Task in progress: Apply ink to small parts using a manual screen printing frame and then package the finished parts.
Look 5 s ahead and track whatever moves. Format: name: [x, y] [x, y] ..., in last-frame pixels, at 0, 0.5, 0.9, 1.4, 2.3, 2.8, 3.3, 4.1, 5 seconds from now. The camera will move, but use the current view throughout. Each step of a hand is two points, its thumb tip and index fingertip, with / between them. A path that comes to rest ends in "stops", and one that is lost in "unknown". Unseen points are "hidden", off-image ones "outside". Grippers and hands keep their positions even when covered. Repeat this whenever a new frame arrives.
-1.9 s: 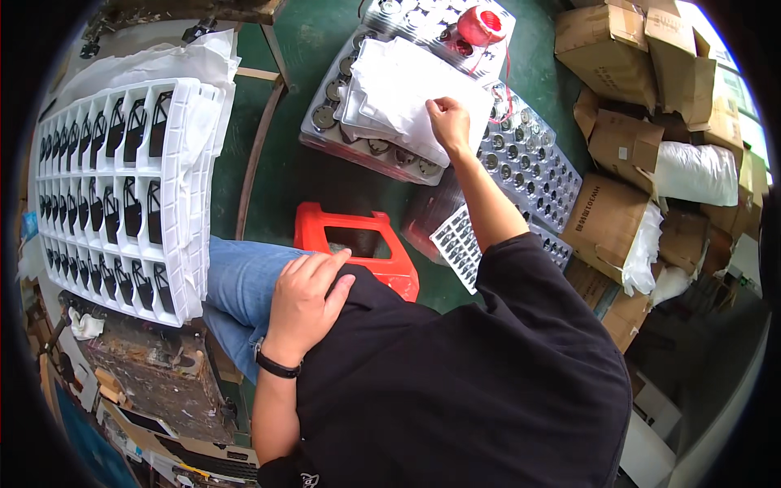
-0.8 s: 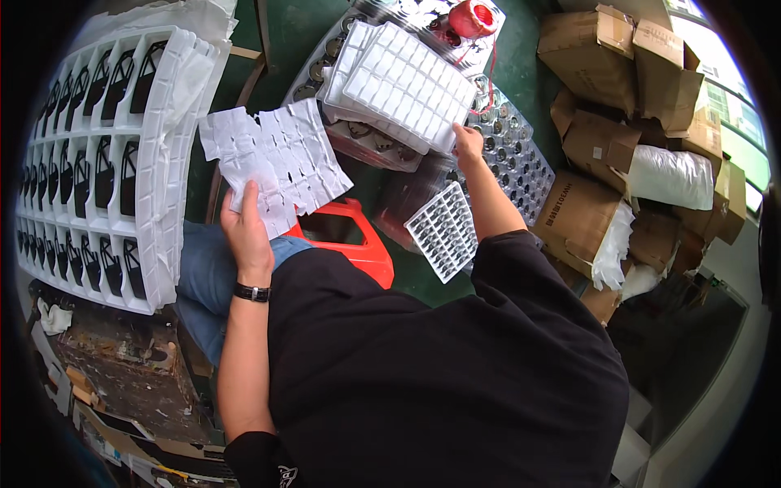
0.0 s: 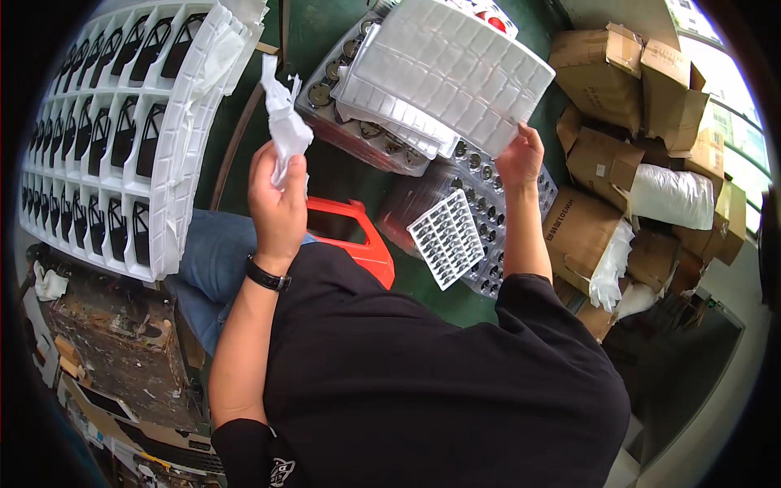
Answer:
white paper liner sheet: [284, 118] [337, 126] [337, 142] [314, 149] [427, 106] [701, 84] hidden hidden hidden
white plastic compartment tray: [451, 76] [344, 131] [339, 147] [313, 155] [431, 110] [693, 75] hidden [66, 166] [70, 146]
left hand: [298, 161]/[292, 145] [389, 202]/[366, 155] [385, 219]/[363, 166] [375, 229]/[363, 178] [375, 241]/[351, 188] [374, 250]/[360, 206] [345, 264]/[328, 224] [177, 357]/[114, 341] [158, 253]/[84, 240]
right hand: [518, 127]/[508, 112] [400, 188]/[392, 171] [404, 198]/[380, 163] [384, 214]/[360, 181] [467, 162]/[462, 133] [687, 166]/[682, 136] unknown

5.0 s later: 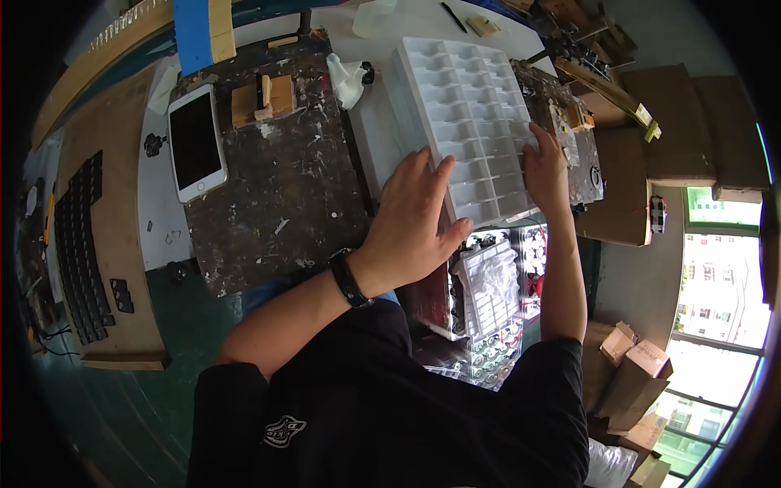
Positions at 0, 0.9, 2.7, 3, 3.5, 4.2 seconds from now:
small black plastic part: hidden hidden [353, 75] [457, 45] [421, 51] [421, 51]
small black plastic part: [118, 287] [118, 287] [121, 300] [116, 282] [169, 164] [254, 105]
left hand: [462, 227]/[456, 167] [385, 297]/[383, 235] [127, 302]/[112, 287] [119, 289]/[110, 270] [180, 176]/[176, 141] [256, 119]/[263, 84]
right hand: [531, 152]/[530, 130] [431, 119]/[444, 73] [384, 62]/[371, 60] [477, 43]/[470, 44] [484, 101]/[483, 88] [457, 80]/[449, 64]

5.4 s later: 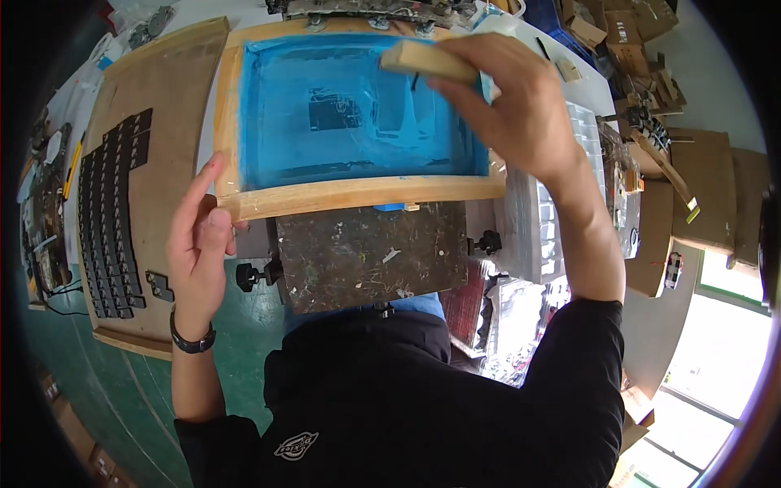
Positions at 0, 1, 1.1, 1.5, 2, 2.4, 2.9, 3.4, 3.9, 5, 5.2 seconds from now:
wooden screen printing frame with blue mesh: [356, 116] [401, 5] [401, 5] [401, 5] [401, 5] [401, 5] [384, 101] [357, 121] [411, 4] stops
wooden squeegee: [427, 61] hidden hidden hidden hidden outside outside [421, 117] outside stops
small black plastic part: hidden [417, 101] [417, 101] [417, 101] [573, 161] [568, 107] [565, 108] stops
small black plastic part: [156, 281] [159, 275] [161, 258] hidden hidden hidden hidden hidden [411, 98] [514, 176] [566, 234]
small black plastic part: [164, 294] [164, 294] [164, 294] [164, 294] [164, 294] [164, 294] [164, 294] [164, 294] hidden [401, 205] [440, 210]
left hand: [219, 212]/[220, 164] [164, 277]/[149, 257] [169, 263]/[153, 243] [295, 168]/[287, 132] [383, 125]/[390, 92] [352, 170]/[368, 131] [133, 156]/[164, 109] [227, 218]/[216, 166] [189, 282]/[152, 241] [356, 223]/[439, 147] [388, 223]/[478, 160]
right hand: [439, 85]/[430, 62] [528, 90]/[517, 77] [492, 91]/[478, 83] [414, 81]/[409, 80] [592, 163]/[583, 151] [582, 110]/[574, 106] [549, 65]/[550, 43] [434, 133]/[422, 100] [536, 13]/outside [535, 183]/[523, 162] [582, 246]/[584, 222]

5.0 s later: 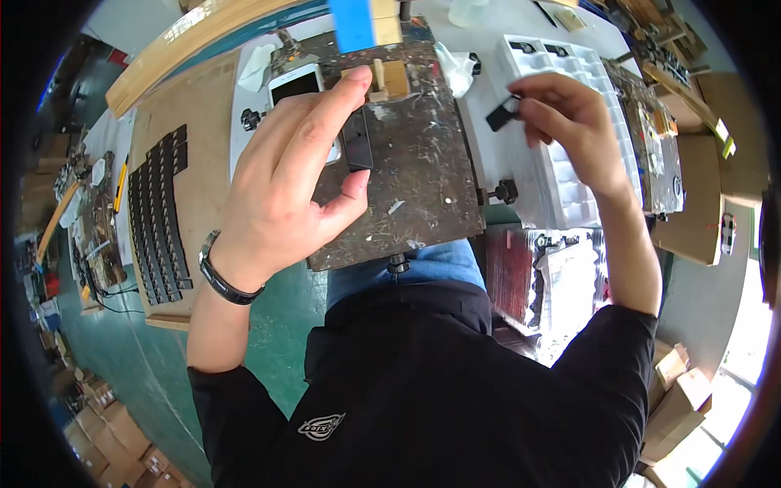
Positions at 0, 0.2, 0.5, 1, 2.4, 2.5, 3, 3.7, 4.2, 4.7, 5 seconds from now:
wooden screen printing frame with blue mesh: [256, 12] [256, 12] [256, 12] [256, 12] [256, 12] [256, 12] [256, 12] [256, 12] [349, 82] [341, 88] [342, 87]
wooden squeegee: outside outside outside outside outside outside outside outside outside [389, 85] [397, 10]
small black plastic part: [504, 113] [580, 169] [563, 242] [540, 248] [597, 124] [615, 79] [583, 55] stops
small black plastic part: [358, 138] [402, 139] [483, 159] [284, 193] [172, 259] [194, 228] [261, 154] hidden hidden hidden hidden
left hand: [341, 170]/[370, 81] [373, 168]/[419, 86] [428, 177]/[517, 119] [285, 206]/[273, 141] [182, 252]/[155, 221] [197, 239]/[180, 206] [262, 175]/[258, 141] [352, 126]/[357, 95] [187, 164]/[205, 128] [246, 188]/[241, 148] [237, 188]/[234, 149]
right hand: [523, 114]/[509, 97] [600, 179]/[597, 153] [592, 253]/[595, 225] [558, 257]/[558, 234] [620, 139]/[612, 119] [632, 91]/[624, 79] [611, 64]/[614, 56] [597, 135]/[590, 120] outside [407, 98]/[388, 67] [409, 41]/[403, 15]

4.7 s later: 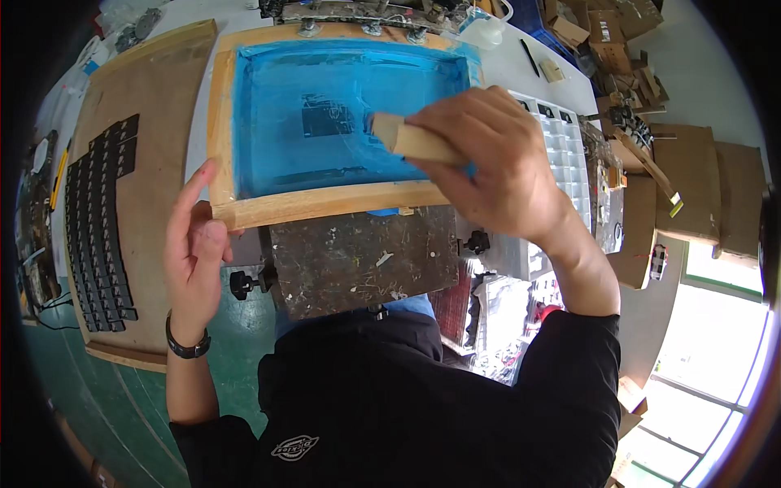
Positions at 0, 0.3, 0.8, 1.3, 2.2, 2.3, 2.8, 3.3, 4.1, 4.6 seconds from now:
wooden screen printing frame with blue mesh: [348, 120] [356, 123] [355, 123] [348, 100] [381, 18] [381, 18] [381, 18] [381, 18] [386, 50] [363, 126]
wooden squeegee: [417, 139] [443, 52] [429, 90] [452, 18] outside outside hidden hidden hidden [416, 78]
small black plastic part: hidden hidden hidden hidden [386, 111] [386, 111] [386, 111] [501, 125] [523, 120] [523, 120]
left hand: [215, 220]/[211, 167] [208, 223]/[206, 169] [202, 227]/[196, 171] [194, 236]/[182, 181] [139, 206]/[153, 146] [146, 212]/[145, 155] [175, 173]/[171, 146] [364, 129]/[379, 97] [80, 173]/[129, 94] [211, 219]/[208, 168]
right hand: [425, 153]/[419, 118] [445, 92]/[450, 61] [430, 119]/[430, 85] [469, 34]/outside [527, 141]/[520, 120] [506, 129]/[496, 110] [409, 84]/[400, 72] [528, 126]/[516, 117] [555, 87]/[553, 70] [430, 103]/[424, 64]

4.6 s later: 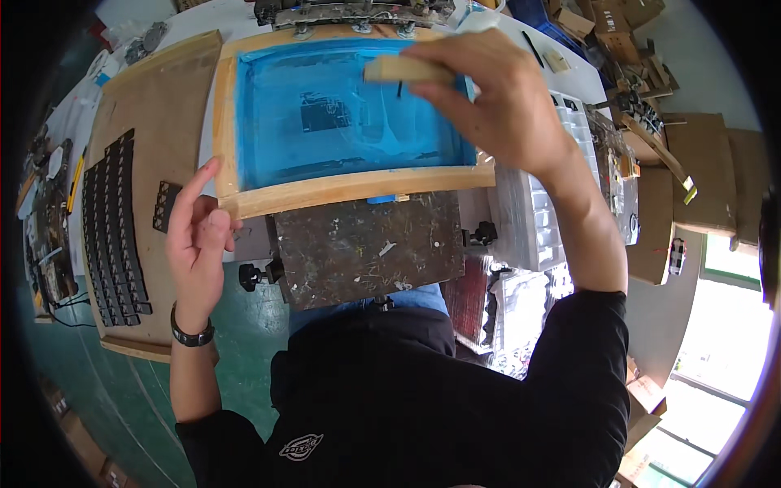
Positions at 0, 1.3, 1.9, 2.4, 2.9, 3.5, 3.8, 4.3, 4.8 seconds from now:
wooden screen printing frame with blue mesh: [351, 116] [388, 12] stops
wooden squeegee: [409, 71] hidden outside stops
small black plastic part: hidden [381, 110] [585, 122] [573, 119] [559, 116] [559, 116] hidden hidden hidden
small black plastic part: hidden [257, 133] [380, 108] [380, 110] [380, 110] hidden hidden hidden hidden
white wiping cloth: [457, 107] [457, 107] [457, 107] [457, 107] [413, 143] [351, 201] [326, 218] [334, 196] [396, 84]
translucent squeeze bottle: hidden hidden hidden [479, 53] [479, 53] [479, 53] [479, 53] [486, 16] [510, 57]
left hand: [219, 213]/[216, 166] [259, 150]/[255, 119] [372, 136]/[384, 107] [328, 188]/[338, 154] [240, 218]/[238, 190] [352, 222]/[355, 193] [326, 225]/[332, 200] [334, 192]/[330, 150] [414, 81]/[416, 69]
right hand: [421, 92]/[409, 55] [388, 86]/[386, 83] [592, 120]/[585, 116] [525, 110]/[525, 98] [488, 109]/[486, 97] [475, 165]/[468, 145] [506, 45]/[514, 34] [467, 36]/[489, 22] [506, 70]/[498, 35]

